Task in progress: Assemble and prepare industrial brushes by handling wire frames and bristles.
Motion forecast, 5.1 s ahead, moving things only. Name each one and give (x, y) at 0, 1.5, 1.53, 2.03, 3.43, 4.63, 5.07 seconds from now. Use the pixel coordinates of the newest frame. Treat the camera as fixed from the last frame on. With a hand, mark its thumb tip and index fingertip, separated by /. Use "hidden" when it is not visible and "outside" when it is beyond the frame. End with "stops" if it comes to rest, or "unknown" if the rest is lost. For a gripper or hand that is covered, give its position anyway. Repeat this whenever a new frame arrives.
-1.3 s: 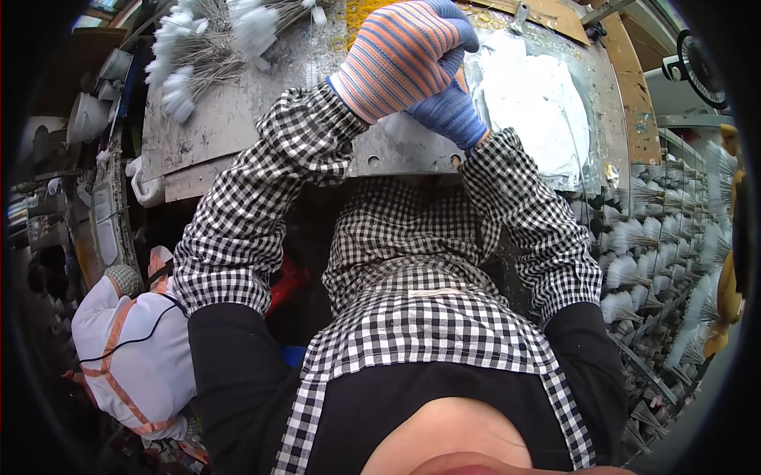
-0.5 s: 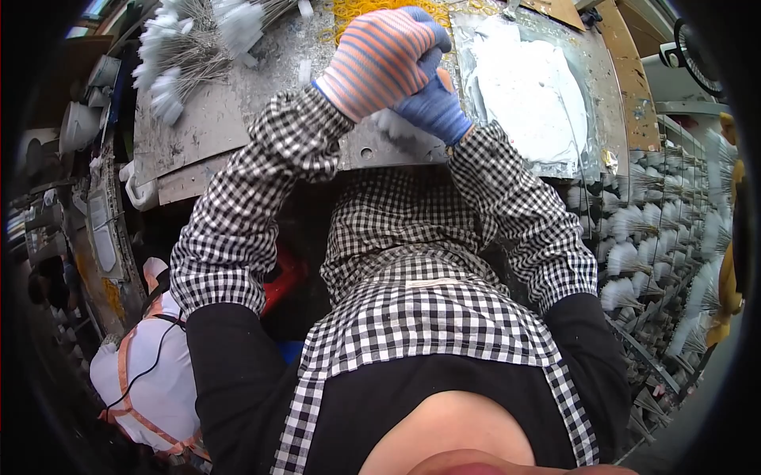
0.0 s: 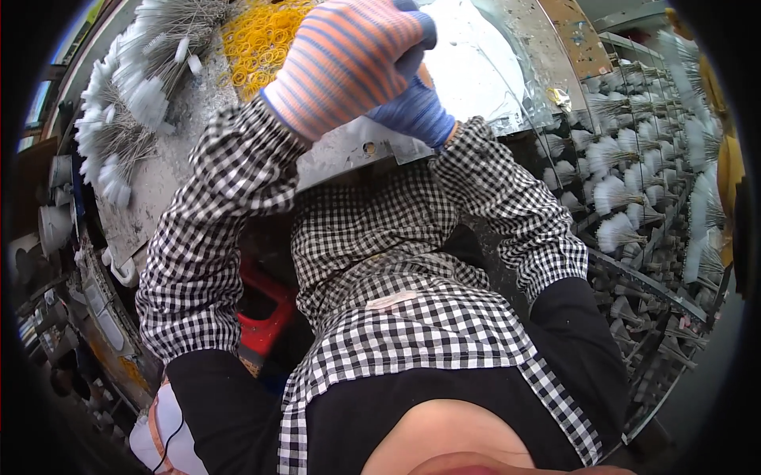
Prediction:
bundle of white-bristled wire brushes: (386, 119) (478, 90) (473, 89) (475, 88) (359, 60) (121, 219) (132, 230)
yellow rubber band: hidden hidden hidden hidden hidden (75, 211) (92, 133)
left hand: (410, 34)/(429, 33) (538, 44)/(541, 45) (536, 42)/(539, 43) (537, 40)/(542, 41) (445, 74)/(442, 50) (119, 144)/(126, 154) (175, 218)/(152, 191)
right hand: (345, 97)/(360, 82) (463, 52)/(470, 29) (461, 50)/(467, 27) (458, 45)/(461, 28) (357, 108)/(361, 54) (85, 124)/(77, 171) (89, 203)/(95, 132)

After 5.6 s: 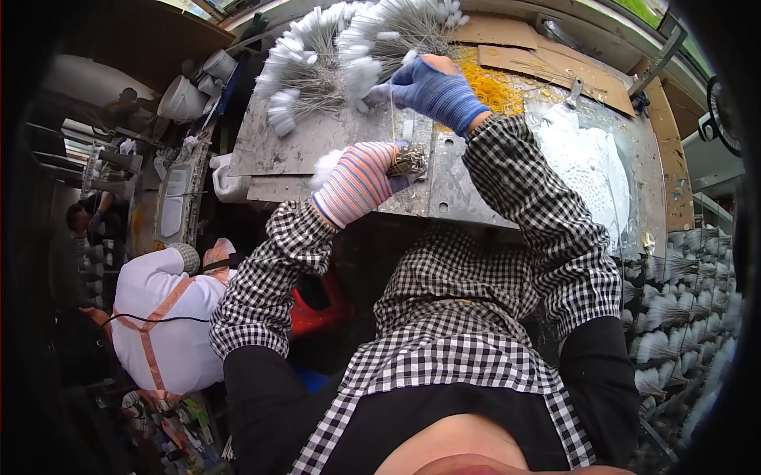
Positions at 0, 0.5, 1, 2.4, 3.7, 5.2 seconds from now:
bundle of white-bristled wire brushes: (369, 164) (435, 172) (510, 128) (491, 158) (573, 138) hidden
yellow rubber band: (394, 121) (420, 118) (446, 116) hidden hidden hidden
left hand: (418, 170)/(411, 157) (466, 156)/(471, 116) (466, 111)/(494, 111) (451, 154)/(482, 140) (599, 114)/(592, 101) (599, 151)/(615, 146)
right hand: (369, 111)/(373, 98) (418, 126)/(402, 101) (635, 177)/(647, 151) (575, 227)/(577, 219) (578, 154)/(588, 146) (572, 162)/(573, 160)

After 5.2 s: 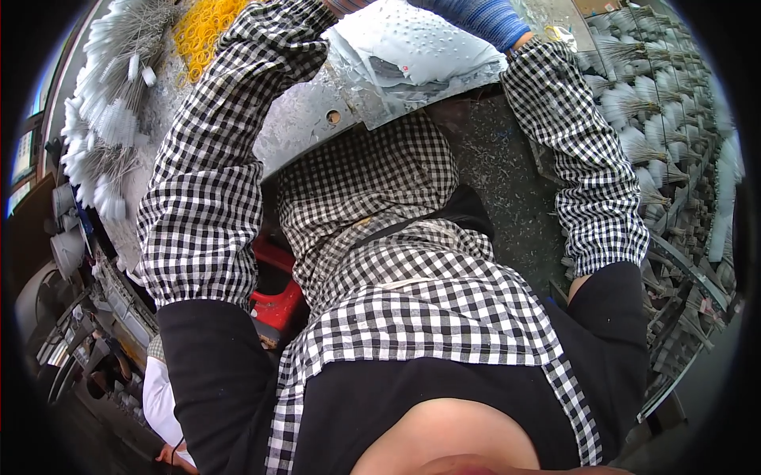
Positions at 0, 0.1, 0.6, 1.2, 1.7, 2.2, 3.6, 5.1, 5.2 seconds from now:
bundle of white-bristled wire brushes: hidden hidden hidden hidden hidden hidden (412, 12) (186, 129) (181, 123)
left hand: outside outside outside outside outside outside outside (193, 164)/(195, 130) (185, 168)/(189, 129)
right hand: outside outside outside (408, 3)/outside outside (410, 2)/outside outside (399, 242)/(393, 208) (388, 249)/(381, 217)

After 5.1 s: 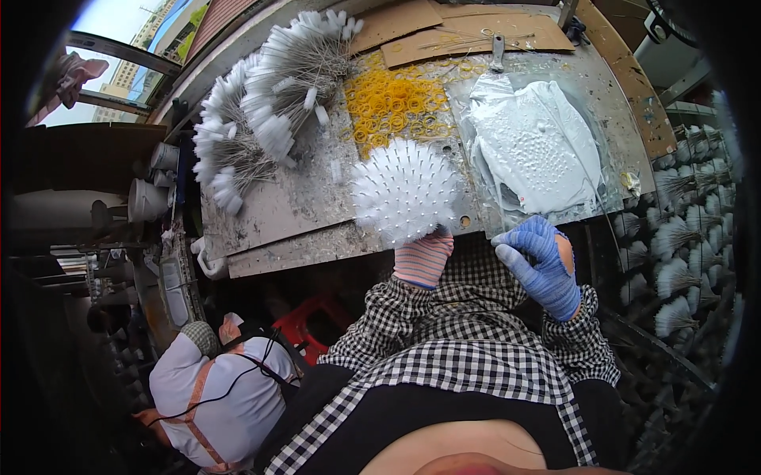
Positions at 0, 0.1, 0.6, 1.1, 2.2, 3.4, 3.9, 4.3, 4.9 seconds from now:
bundle of white-bristled wire brushes: (404, 192) (403, 188) (389, 187) (401, 191) (440, 174) (492, 148) (292, 134) (239, 156) (222, 167)
long metal rod: hidden hidden hidden hidden hidden hidden outside (426, 118) (432, 136)
left hand: (400, 211)/(411, 196) (394, 211)/(408, 193) (368, 207)/(384, 186) (365, 183)/(385, 160) (475, 180)/(472, 169) (504, 110)/(493, 48) (241, 68)/(249, 53) (175, 113)/(183, 103) (179, 125)/(180, 104)

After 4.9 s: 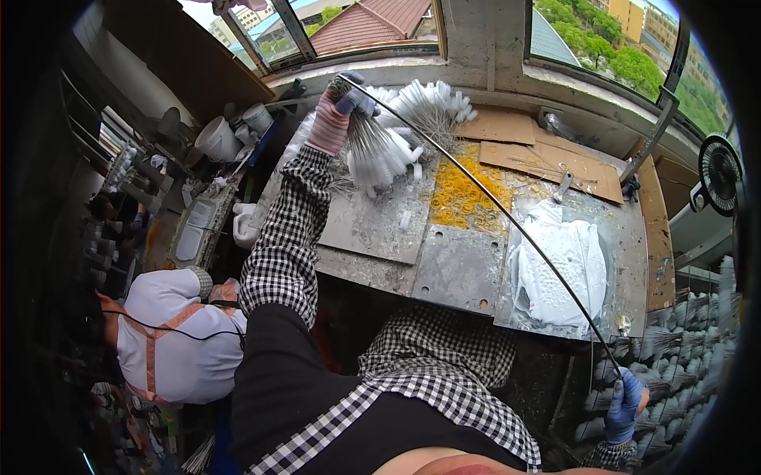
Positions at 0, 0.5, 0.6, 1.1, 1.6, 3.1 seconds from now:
bundle of white-bristled wire brushes: (371, 140) (363, 166) (378, 179) (346, 217) (341, 209) (368, 213)
long metal rod: (497, 204) (576, 129) (590, 132) (445, 239) (452, 243) (337, 180)
left hand: (366, 95)/(371, 83) (344, 105)/(353, 98) (347, 114)/(362, 106) (330, 172)/(340, 159) (344, 186)/(335, 162) (395, 221)/(363, 157)
right hand: (619, 382)/(622, 371) (629, 373)/(633, 361) (627, 346)/(632, 328) (562, 332)/(559, 318) (570, 331)/(565, 314) (453, 261)/(447, 206)

